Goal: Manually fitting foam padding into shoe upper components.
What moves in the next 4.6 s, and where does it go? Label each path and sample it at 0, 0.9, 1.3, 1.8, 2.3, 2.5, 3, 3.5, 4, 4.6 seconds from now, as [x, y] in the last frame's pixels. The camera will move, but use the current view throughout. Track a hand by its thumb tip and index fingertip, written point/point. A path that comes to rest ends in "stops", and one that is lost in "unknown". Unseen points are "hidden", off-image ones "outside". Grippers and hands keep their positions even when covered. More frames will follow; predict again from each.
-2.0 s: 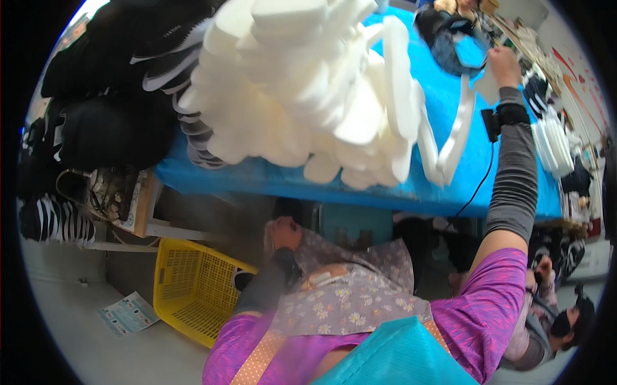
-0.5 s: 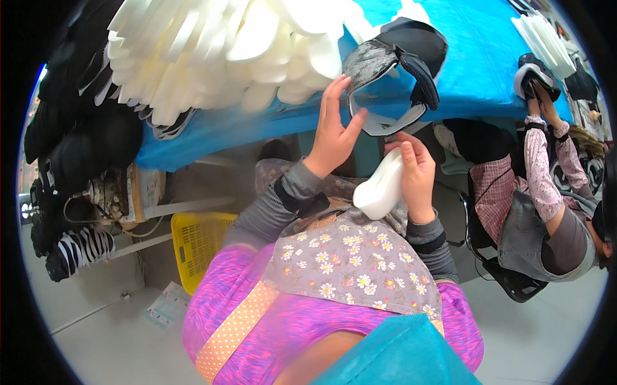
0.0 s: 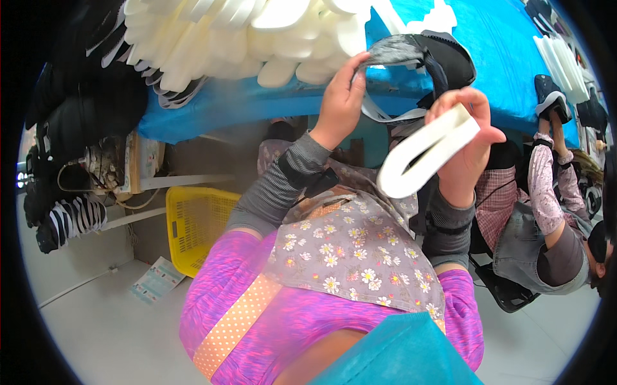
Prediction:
black shoe upper: [424, 67] [405, 61] [402, 65] [406, 68] [405, 69] [409, 68] [407, 68] [412, 70] [393, 54] [389, 38]
white foam padding strip: [424, 152] [426, 100] [426, 103] [423, 103] [420, 105] [419, 106] [411, 98] [411, 98] [399, 86] [392, 82]
left hand: [362, 73]/[364, 57] [374, 105]/[381, 75] [379, 120]/[384, 85] unknown
right hand: [507, 143]/[457, 92] [439, 118]/[432, 85] [444, 118]/[426, 93] [443, 114]/[425, 91] [438, 116]/[422, 93] [435, 116]/[419, 93] [423, 110]/[406, 88] [426, 112]/[420, 96] [413, 92]/[405, 64] [405, 75]/[402, 55]

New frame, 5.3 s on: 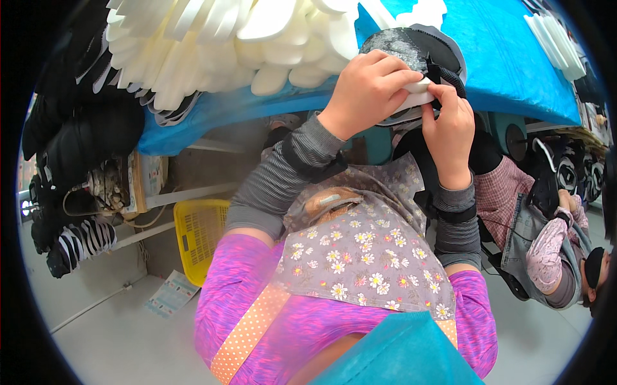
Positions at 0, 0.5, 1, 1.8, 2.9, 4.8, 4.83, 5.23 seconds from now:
black shoe upper: [418, 56] [415, 52] [411, 57] [409, 56] [415, 62] [405, 49] [403, 49] [293, 19]
white foam padding strip: [413, 93] [403, 82] [391, 87] [387, 83] [399, 89] [331, 110] [329, 110] [318, 93]
small stack of white foam strips: [424, 13] [424, 13] hidden hidden hidden hidden hidden outside
left hand: [403, 87]/[419, 76] [380, 104]/[392, 79] [361, 116]/[378, 100] [380, 123]/[387, 95] [409, 122]/[420, 100] [364, 121]/[352, 102] [362, 120]/[350, 101] [238, 106]/[258, 75]
right hand: [429, 99]/[433, 89] [428, 90]/[435, 82] [427, 96]/[434, 90] [426, 88]/[425, 88] [442, 105]/[434, 99] [410, 48]/[423, 27] [407, 46]/[421, 26] [390, 41]/[398, 25]

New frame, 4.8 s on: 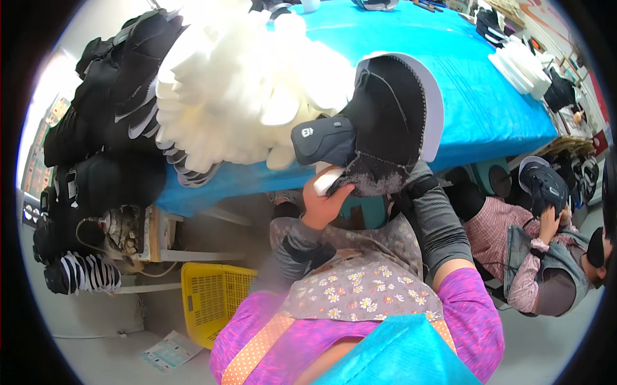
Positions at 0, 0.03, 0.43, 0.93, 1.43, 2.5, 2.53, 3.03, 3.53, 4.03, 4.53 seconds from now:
black shoe upper: [378, 127] [377, 127] [299, 111] [376, 177] [401, 189] [389, 202] [388, 201] [380, 200] [418, 189] [452, 191] [433, 212]
white foam padding strip: [328, 180] [326, 180] [318, 167] [288, 206] [341, 222] hidden hidden [348, 192] [395, 150] [452, 163] [404, 211]
small stack of white foam strips: hidden hidden [371, 83] [364, 111] stops
left hand: [353, 186]/[343, 172] [351, 185]/[342, 172] [261, 175]/[277, 153] [300, 246]/[306, 203] [356, 245]/[357, 219] [324, 198]/[328, 220] [318, 197]/[324, 217] [245, 197]/[265, 181] [370, 225]/[373, 209] [343, 204]/[348, 200] [368, 222]/[365, 231]
right hand: [386, 123]/[394, 104] [383, 122]/[392, 103] [371, 120]/[376, 105] [425, 170]/[420, 154] [457, 207]/[451, 193] [459, 213]/[459, 193] [460, 211]/[460, 192] [503, 201]/[501, 185] [511, 191]/[491, 171] [539, 205]/[530, 179] [543, 202]/[529, 175]

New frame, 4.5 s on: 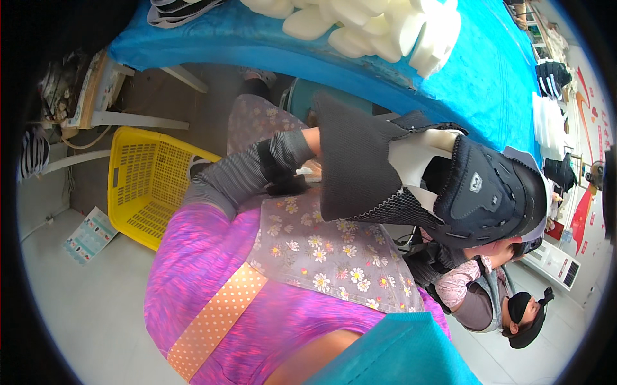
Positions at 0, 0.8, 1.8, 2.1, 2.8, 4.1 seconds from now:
black shoe upper: [443, 183] [448, 199] [440, 214] [436, 215] [446, 181] [417, 160]
white foam padding strip: [415, 162] [435, 178] [440, 176] [426, 190] [439, 136] [381, 156]
left hand: [377, 153]/[366, 160] [392, 158]/[424, 135] [379, 196]/[426, 150] [355, 222]/[417, 148] [365, 133]/[377, 119] [374, 86]/[384, 67]

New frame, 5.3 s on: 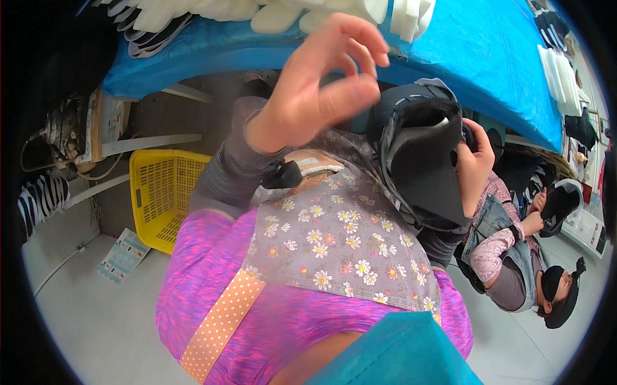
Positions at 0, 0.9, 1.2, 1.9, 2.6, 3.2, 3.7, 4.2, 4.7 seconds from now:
black shoe upper: [422, 154] [385, 94] [383, 108] [347, 102] [343, 107] [341, 116] [340, 121] stops
left hand: [390, 120]/[391, 67] [349, 143]/[375, 135] [356, 140]/[375, 129] [322, 136]/[331, 125] [334, 127]/[335, 105] [333, 111]/[326, 102] [339, 98]/[333, 98] [333, 103]/[329, 93] [335, 103]/[333, 95]
right hand: [459, 136]/[460, 120] [429, 111]/[426, 95] [427, 113]/[420, 102] [390, 103]/[381, 102] [357, 128]/[361, 105] [350, 110]/[364, 105] [344, 97]/[361, 108] [342, 104]/[365, 109] [339, 98]/[354, 113]

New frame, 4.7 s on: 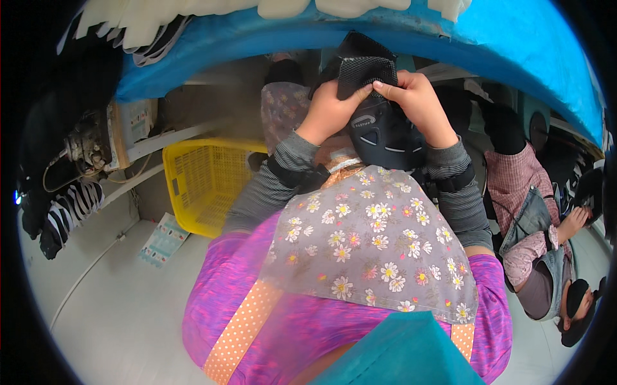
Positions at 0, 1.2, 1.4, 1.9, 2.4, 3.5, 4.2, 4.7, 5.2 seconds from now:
right hand: [373, 84]/[391, 99] [374, 89]/[393, 102] [371, 88]/[393, 101] [385, 88]/[386, 92] [378, 84]/[392, 95] [384, 88]/[396, 99] [382, 90]/[394, 100] [375, 95]/[396, 105] [372, 94]/[396, 107]

